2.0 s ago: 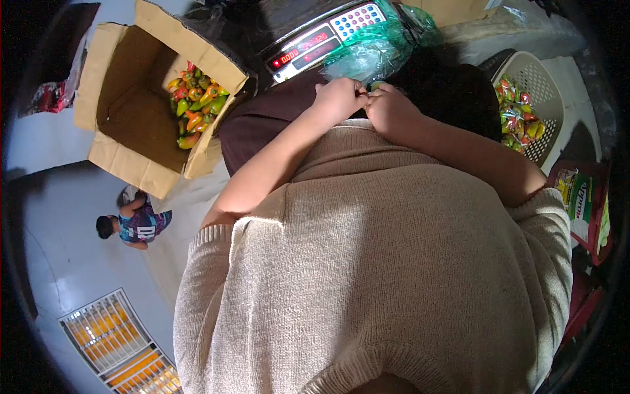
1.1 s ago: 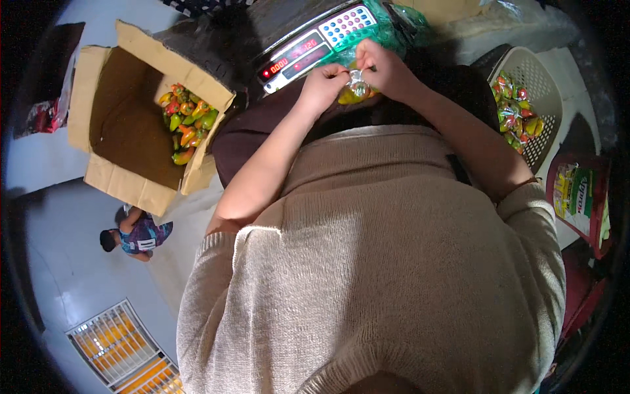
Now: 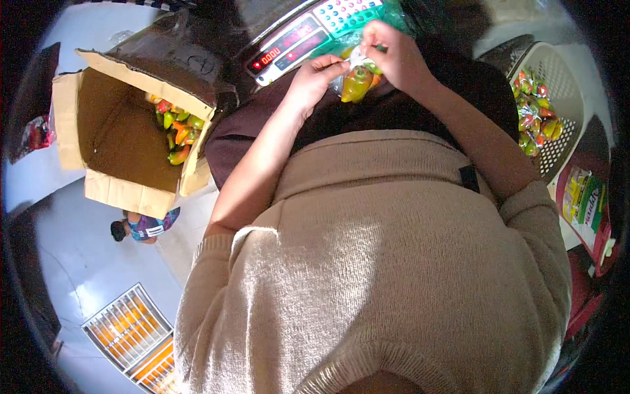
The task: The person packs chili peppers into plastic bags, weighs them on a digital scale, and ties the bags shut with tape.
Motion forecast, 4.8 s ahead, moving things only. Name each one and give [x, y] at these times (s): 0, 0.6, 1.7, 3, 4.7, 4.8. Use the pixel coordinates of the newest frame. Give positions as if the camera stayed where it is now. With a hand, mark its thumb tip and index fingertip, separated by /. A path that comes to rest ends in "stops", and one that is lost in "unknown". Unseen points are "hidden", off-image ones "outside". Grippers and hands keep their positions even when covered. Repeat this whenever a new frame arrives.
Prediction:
knotted bag of peppers: [358, 80] [354, 80] [358, 83] [355, 49] [307, 70] [306, 71]
left hand: [349, 66]/[351, 68] [344, 61]/[341, 61] [350, 60]/[351, 56] [366, 73]/[367, 48] [330, 80]/[324, 87] [331, 80]/[325, 88]
right hand: [361, 49]/[365, 45] [353, 58]/[350, 47] [346, 45]/[335, 48] [325, 52]/[328, 60] [327, 78]/[306, 64] [327, 77]/[306, 63]

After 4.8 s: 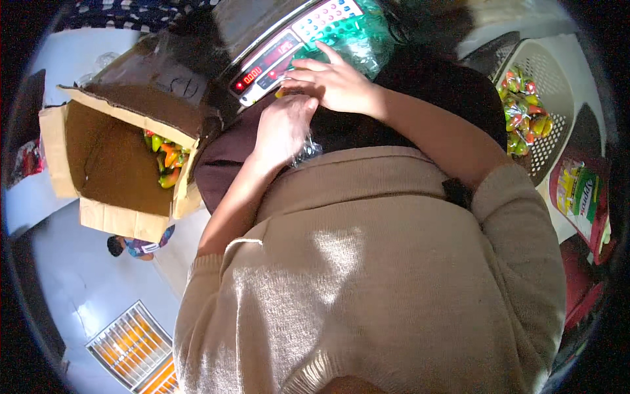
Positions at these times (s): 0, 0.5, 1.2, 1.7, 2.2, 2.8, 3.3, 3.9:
knotted bag of peppers: [287, 92] [312, 82] [325, 65] [312, 77] [305, 75] [305, 76] [309, 80] [314, 83]
black-handled scissors: hidden hidden hidden [362, 74] [327, 107] [325, 108] [325, 103] [361, 57]
left hand: [313, 101]/[308, 107] [292, 160]/[301, 121] [300, 85]/[308, 99] [293, 102]/[292, 108] [295, 105]/[292, 111] [299, 108]/[296, 114] [302, 113]/[300, 119] [282, 95]/[277, 89]
right hand: [311, 94]/[288, 81] [378, 37]/[373, 15] [394, 24]/[387, 7] [369, 77]/[348, 55] [311, 105]/[319, 115] [308, 95]/[313, 122] [313, 102]/[322, 123] [338, 68]/[343, 62]

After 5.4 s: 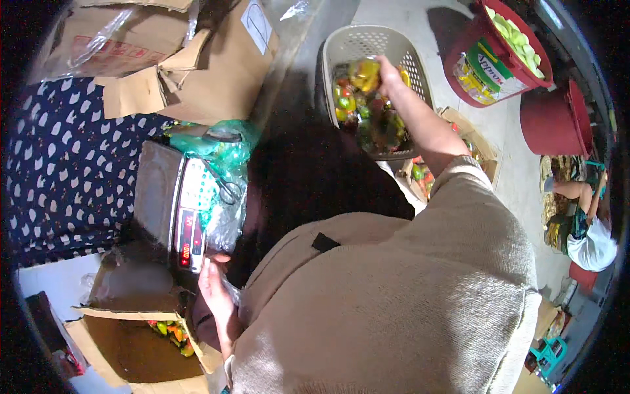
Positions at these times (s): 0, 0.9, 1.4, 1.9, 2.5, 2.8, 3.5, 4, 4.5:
clear plastic bag: hidden hidden hidden hidden [209, 240] [153, 287] [229, 236] [246, 213] [230, 223]
left hand: [212, 262]/[225, 260] [230, 273]/[229, 277] [204, 296]/[184, 295] [214, 249]/[210, 243] [194, 243]/[195, 246] [122, 299]/[123, 299] [215, 239]/[195, 231] [229, 228]/[211, 220] [222, 236]/[223, 232]
right hand: [372, 55]/[360, 60] [265, 280]/[256, 267] unknown

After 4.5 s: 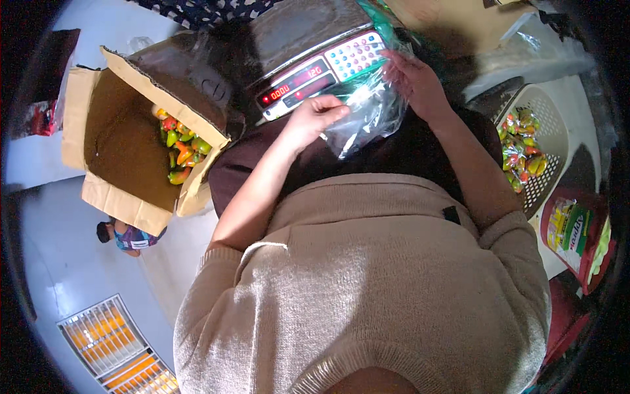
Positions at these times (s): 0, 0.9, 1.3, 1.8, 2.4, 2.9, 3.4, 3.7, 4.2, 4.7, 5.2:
clear plastic bag: [366, 113] [360, 85] [379, 125] [372, 98] [361, 111] [353, 96] [360, 109] [348, 108] [356, 109] [378, 109] [380, 96]
left hand: [346, 115]/[347, 113] [290, 90]/[294, 96] [349, 120]/[353, 110] [334, 63]/[339, 65] [333, 72]/[333, 78] [353, 132]/[343, 121] [348, 117]/[342, 114] [327, 99]/[333, 104] [345, 99]/[353, 97] [352, 104]/[362, 91] [359, 135]/[369, 125]
right hand: [394, 62]/[381, 55] [425, 48]/[419, 40] [407, 54]/[392, 50] [387, 37]/[369, 24] [376, 84]/[378, 61] [348, 131]/[352, 96] [376, 108]/[373, 82] [375, 95]/[369, 73] [377, 109]/[367, 94] [390, 96]/[383, 80] [396, 79]/[393, 66]

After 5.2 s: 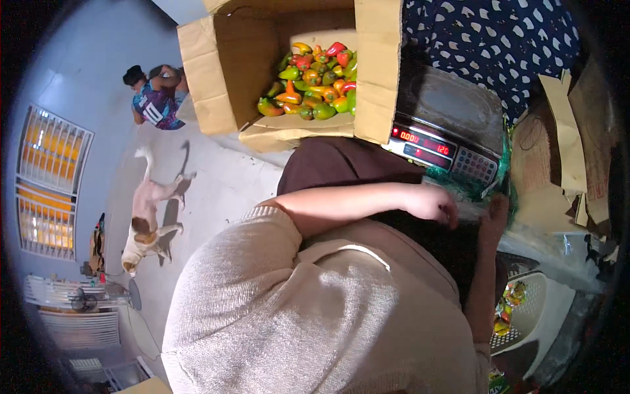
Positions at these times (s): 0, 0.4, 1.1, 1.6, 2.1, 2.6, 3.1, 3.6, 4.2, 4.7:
clear plastic bag: [471, 209] [445, 194] [466, 208] [456, 197] [471, 191] [461, 192] [448, 202] [445, 191] [435, 196] [440, 198]
orange and olive pepper pair: hidden hidden hidden hidden [312, 76] [298, 66] [451, 175] [436, 189] [431, 191] [436, 194]
red and green pepper pair: [343, 54] [343, 54] [343, 54] [343, 54] [343, 54] [343, 54] [343, 54] [343, 54] [343, 54] [355, 64]
left hand: [444, 222]/[452, 221] [422, 207]/[439, 187] [311, 69]/[311, 56] [303, 81]/[300, 73] [321, 92]/[309, 70] [310, 80]/[302, 64] [468, 203]/[475, 181] [436, 211]/[443, 176] [291, 61]/[291, 64] [358, 63]/[349, 47]
right hand: [485, 206]/[489, 197] [466, 217]/[459, 202] [488, 224]/[483, 214] [481, 218]/[474, 204] [488, 219]/[487, 185] [480, 221]/[480, 193] [455, 215]/[471, 182] [456, 217]/[465, 186] [454, 221]/[447, 206] [456, 226]/[448, 209]

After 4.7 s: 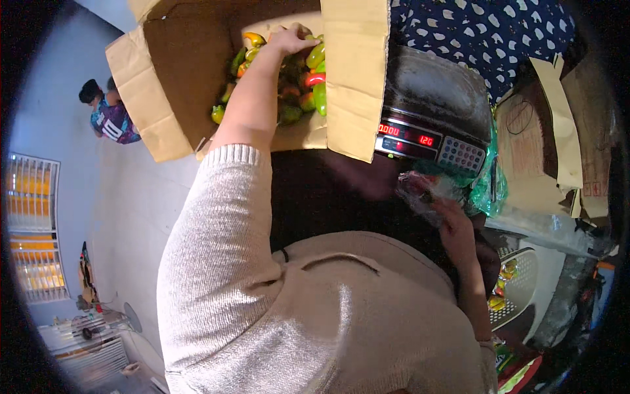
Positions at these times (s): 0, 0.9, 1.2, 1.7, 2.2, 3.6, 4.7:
clear plastic bag: [426, 193] [421, 190] [418, 185] [414, 185] [407, 174] [418, 74] [418, 74]
orange and olive pepper pair: [420, 187] [416, 187] [419, 184] hidden hidden [421, 83] [421, 83]
red and green pepper pair: [312, 49] [285, 56] [274, 49] [422, 203] [428, 177] [425, 63] [425, 63]
left hand: [315, 45]/[302, 28] [299, 41]/[294, 39] [244, 35]/[262, 24] [424, 217]/[438, 202] [440, 193]/[448, 161] outside [216, 78]/[217, 73]
right hand: [447, 222]/[437, 205] [454, 215]/[454, 188] [447, 214]/[451, 187] [442, 217]/[461, 190] [455, 210]/[469, 176] [510, 175]/[506, 165] [410, 224]/[411, 227]

